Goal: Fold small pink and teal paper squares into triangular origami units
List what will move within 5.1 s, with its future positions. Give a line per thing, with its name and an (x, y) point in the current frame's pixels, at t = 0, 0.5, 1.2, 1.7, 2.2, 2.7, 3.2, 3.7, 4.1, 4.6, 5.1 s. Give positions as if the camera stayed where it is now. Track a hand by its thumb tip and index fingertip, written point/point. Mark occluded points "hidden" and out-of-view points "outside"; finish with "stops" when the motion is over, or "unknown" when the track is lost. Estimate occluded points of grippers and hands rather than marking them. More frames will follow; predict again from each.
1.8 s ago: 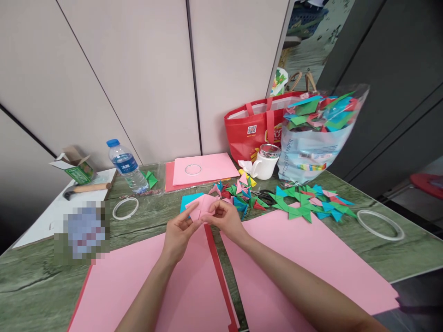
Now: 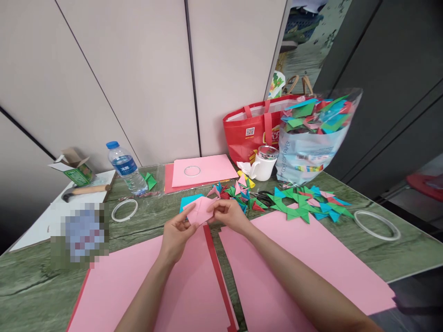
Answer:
left hand: (200, 224)/(194, 203) (198, 220)/(194, 203) (196, 219)/(193, 206) (199, 221)/(195, 205) (204, 222)/(194, 203) (203, 222)/(194, 204) (202, 224)/(194, 205) (200, 220)/(196, 208) (196, 216)/(196, 214) (200, 220)/(201, 214) (198, 221)/(197, 216)
right hand: (214, 212)/(210, 211) (210, 212)/(208, 213) (209, 229)/(202, 221) (204, 223)/(206, 222) (204, 218)/(208, 215) (204, 220)/(207, 217) (209, 220)/(206, 214) (208, 216)/(206, 211) (209, 214)/(206, 209) (207, 215)/(204, 215) (206, 218)/(205, 216)

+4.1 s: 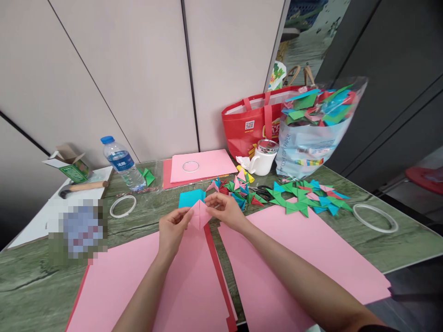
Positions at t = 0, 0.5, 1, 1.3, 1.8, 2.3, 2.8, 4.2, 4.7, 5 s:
small pink origami paper: (199, 214) (195, 208) (196, 202) (196, 201) (197, 202) (197, 203) (197, 206) (198, 213) stops
left hand: (194, 211)/(194, 209) (198, 215)/(200, 209) (196, 216)/(195, 211) (197, 217)/(197, 213) (199, 215)/(196, 212) (198, 216)/(194, 213) (200, 215)/(196, 208) (204, 221)/(202, 220) (203, 220)/(201, 223) (201, 216)/(201, 219)
right hand: (208, 209)/(204, 204) (205, 210)/(202, 210) (204, 213)/(203, 211) (203, 214)/(204, 212) (202, 213)/(204, 210) (202, 212)/(206, 211) (201, 214)/(203, 207) (199, 219)/(204, 220) (202, 223)/(204, 219) (202, 221)/(202, 214)

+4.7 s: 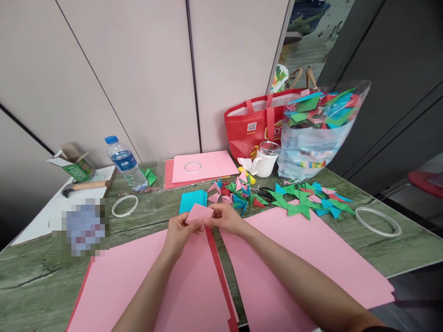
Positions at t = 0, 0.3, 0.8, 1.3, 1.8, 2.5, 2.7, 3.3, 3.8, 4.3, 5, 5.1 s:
left hand: (206, 220)/(202, 223) (203, 217)/(203, 219) (198, 214)/(197, 208) (206, 215)/(209, 224) (213, 222)/(214, 227) (211, 220)/(209, 226) (208, 217)/(206, 222) (200, 215)/(200, 215) (202, 212)/(207, 222) (206, 215)/(208, 224) (209, 218)/(209, 224) (208, 218)/(209, 225)
right hand: (204, 224)/(206, 220) (204, 221)/(204, 214) (204, 223)/(204, 216) (204, 216)/(206, 215) (205, 210)/(209, 217) (205, 212)/(206, 207) (205, 211)/(206, 204) (201, 216)/(196, 210) (203, 211)/(204, 213) (205, 211)/(205, 213) (205, 214)/(205, 216) (205, 215)/(205, 217)

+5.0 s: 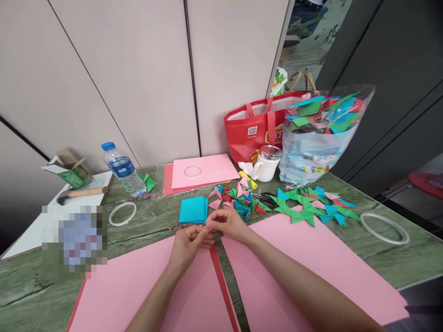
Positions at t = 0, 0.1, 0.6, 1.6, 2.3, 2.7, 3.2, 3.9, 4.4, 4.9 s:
small pink origami paper: (210, 226) (210, 226) (207, 224) (203, 223) (213, 204) (218, 198) stops
small teal origami paper: (192, 209) (192, 209) (192, 209) (192, 209) (192, 209) (195, 212) (203, 214) (200, 214) (198, 218) (201, 221)
left hand: (211, 229)/(211, 234) (210, 229)/(211, 235) (208, 229)/(213, 226) (202, 224)/(204, 226) (186, 224)/(191, 214) (181, 221)/(188, 217) (203, 231)/(200, 218) (197, 224)/(197, 223) (199, 225)/(190, 209) (199, 224)/(192, 215)
right hand: (207, 225)/(207, 226) (206, 225)/(207, 227) (204, 232)/(202, 223) (206, 221)/(207, 224) (210, 222)/(203, 209) (211, 222)/(208, 200) (208, 226)/(204, 210) (207, 223)/(207, 222) (205, 226)/(205, 211) (205, 224)/(204, 215)

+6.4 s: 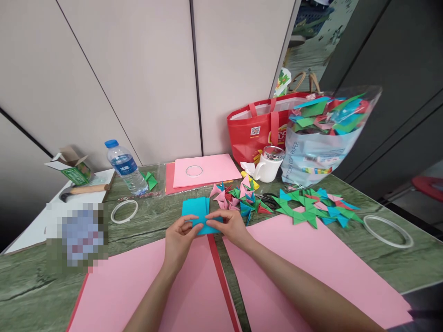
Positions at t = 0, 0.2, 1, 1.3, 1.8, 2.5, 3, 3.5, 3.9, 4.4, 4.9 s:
left hand: (203, 225)/(199, 220) (204, 226)/(200, 219) (204, 226)/(204, 218) (202, 225)/(201, 217) (203, 225)/(201, 217) (199, 222)/(196, 214) (201, 223)/(198, 215) (205, 227)/(204, 220) (207, 227)/(203, 215) (214, 233)/(204, 233) (211, 232)/(207, 214)
right hand: (207, 223)/(205, 218) (207, 222)/(206, 218) (208, 221)/(207, 218) (211, 216)/(208, 213) (207, 231)/(207, 214) (214, 225)/(211, 208) (212, 219)/(210, 208) (207, 223)/(206, 220) (207, 222)/(206, 224) stops

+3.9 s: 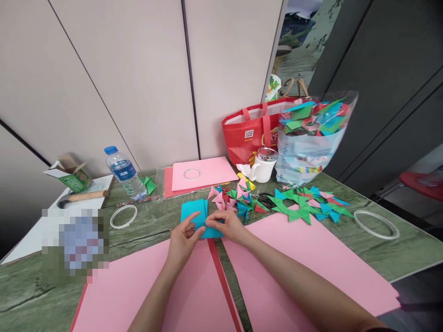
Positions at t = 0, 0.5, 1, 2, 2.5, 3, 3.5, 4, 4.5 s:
small teal origami paper: (208, 230) (208, 228) (209, 229) (204, 221) (201, 220) (196, 218) (196, 219) (202, 226) (196, 223)
left hand: (206, 228)/(202, 216) (213, 233)/(203, 234) (210, 232)/(206, 216) (204, 228)/(202, 214) (202, 228)/(198, 212) (200, 221)/(188, 208) (204, 225)/(197, 209) (200, 223)/(193, 207) (193, 222)/(193, 216)
right hand: (206, 223)/(205, 225) (207, 220)/(207, 224) (207, 221)/(208, 225) (213, 226)/(208, 210) (214, 212)/(211, 207) (209, 221)/(209, 218) (203, 236)/(203, 219) (208, 221)/(207, 214) (209, 234)/(203, 227)

